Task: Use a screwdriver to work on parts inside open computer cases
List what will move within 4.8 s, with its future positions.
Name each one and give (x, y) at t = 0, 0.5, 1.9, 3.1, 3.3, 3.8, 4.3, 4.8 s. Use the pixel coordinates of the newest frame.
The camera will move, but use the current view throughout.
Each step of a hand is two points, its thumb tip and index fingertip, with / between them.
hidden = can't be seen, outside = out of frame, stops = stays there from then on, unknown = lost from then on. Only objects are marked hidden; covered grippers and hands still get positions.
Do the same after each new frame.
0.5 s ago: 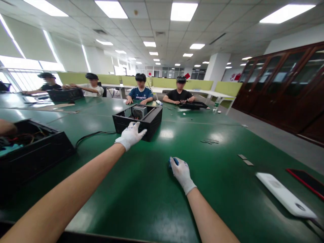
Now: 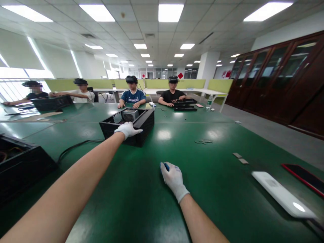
black computer case with grey power supply: (129, 126) (130, 134) (114, 203) (121, 204) (125, 200) (127, 200) (127, 201) (130, 197)
yellow, red and black power cable bundle: hidden hidden (85, 207) (85, 207) (85, 207) (85, 207) (111, 191) (113, 178)
left hand: (143, 130)/(132, 124) (141, 141)/(130, 133) outside/(94, 221) outside/(95, 208) outside/(104, 235) outside/(99, 233) outside/(90, 235) (94, 231)/(95, 220)
right hand: (162, 162)/(162, 171) (163, 162)/(162, 169) (158, 189)/(159, 173) (162, 183)/(160, 167) (166, 166)/(162, 158) (142, 179)/(143, 165) (142, 189)/(140, 188) (138, 172)/(136, 162)

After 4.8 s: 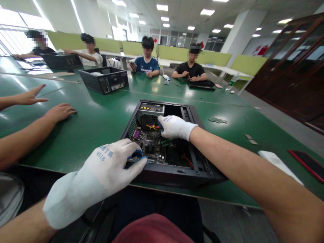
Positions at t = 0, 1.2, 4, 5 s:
black computer case with grey power supply: (166, 143) (158, 146) stops
yellow, red and black power cable bundle: (153, 127) (165, 114) (168, 126) (167, 125)
left hand: (143, 158)/(138, 154) (150, 140)/(156, 134) (151, 140)/(153, 135) (150, 140)/(152, 135)
right hand: (163, 132)/(159, 124) (171, 118)/(172, 114) (168, 112)/(172, 114) (200, 125)/(196, 128)

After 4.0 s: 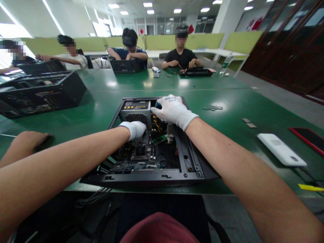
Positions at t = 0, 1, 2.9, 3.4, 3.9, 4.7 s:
black computer case with grey power supply: (150, 145) (151, 145) (101, 136) (56, 139) (16, 136) (16, 136)
left hand: (141, 141)/(144, 135) (140, 141)/(143, 135) (116, 149)/(117, 145) (83, 137)/(80, 136) (102, 147)/(104, 139) (121, 103)/(118, 97)
right hand: (152, 109)/(158, 109) (191, 117)/(188, 121) unknown

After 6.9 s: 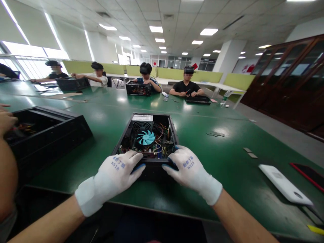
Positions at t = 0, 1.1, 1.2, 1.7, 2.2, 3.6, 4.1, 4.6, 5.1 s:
black computer case with teal fan: (148, 144) (153, 168) (154, 170) (154, 169) (155, 169) (158, 169) stops
teal CPU cooler fan: (146, 138) (146, 138) (151, 156) (152, 154) (170, 144) (175, 138) stops
right hand: (164, 167)/(170, 164) (164, 181)/(169, 170) (161, 175)/(164, 164) (160, 163)/(161, 163) (169, 153)/(175, 151) (168, 144)/(175, 143) (152, 176)/(149, 158) (156, 172)/(151, 158) (166, 162)/(165, 157)

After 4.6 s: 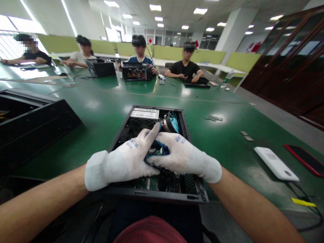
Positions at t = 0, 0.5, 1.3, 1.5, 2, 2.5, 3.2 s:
left hand: (155, 168)/(161, 123) (157, 149)/(160, 137) (148, 151)/(149, 145) (148, 152)/(149, 144) (148, 148)/(149, 145) (147, 149)/(149, 144) (149, 152)/(150, 144)
right hand: (149, 160)/(144, 144) (161, 148)/(159, 143) (197, 124)/(195, 124) (195, 125)/(193, 125) (193, 125)/(191, 126) (192, 125)/(190, 127) (191, 126)/(188, 128)

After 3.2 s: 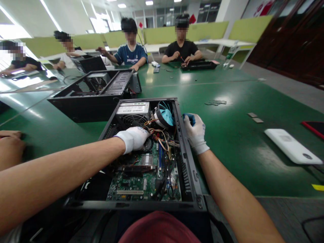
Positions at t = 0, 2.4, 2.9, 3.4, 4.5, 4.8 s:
black computer case with teal fan: (143, 157) hidden outside outside hidden hidden
large black computer case with drive bays: (95, 95) (95, 95) (97, 93) (98, 96) (154, 148) (156, 148)
right hand: (186, 115)/(184, 118) (61, 142)/(79, 125) (110, 98)/(114, 92) (115, 100)/(120, 94) (239, 199)/(240, 202) (226, 191)/(231, 193)

